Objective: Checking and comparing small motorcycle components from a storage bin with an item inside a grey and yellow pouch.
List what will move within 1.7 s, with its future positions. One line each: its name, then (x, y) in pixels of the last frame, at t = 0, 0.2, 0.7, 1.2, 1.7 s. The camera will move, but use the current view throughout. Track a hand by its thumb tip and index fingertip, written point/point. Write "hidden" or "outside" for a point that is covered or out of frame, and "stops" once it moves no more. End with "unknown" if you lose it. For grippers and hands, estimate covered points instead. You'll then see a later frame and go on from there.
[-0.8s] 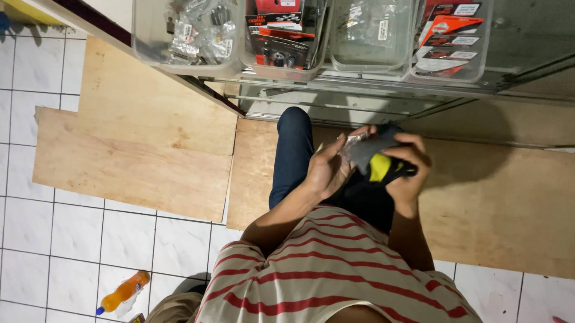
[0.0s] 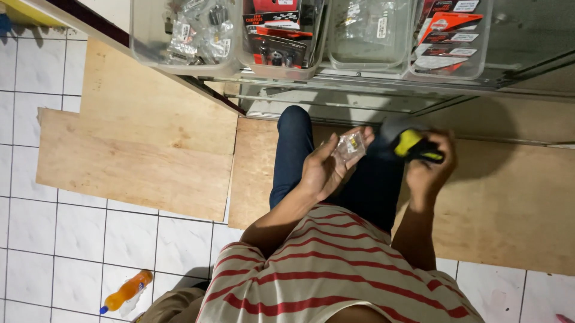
grey, black and yellow cloth pouch: (405, 142) (411, 145) (396, 152) (406, 140) (360, 164)
right hand: (413, 154)/(418, 141) (400, 151)/(412, 141) (397, 168)/(413, 154) (392, 154)/(407, 141) (359, 176)/(368, 155)

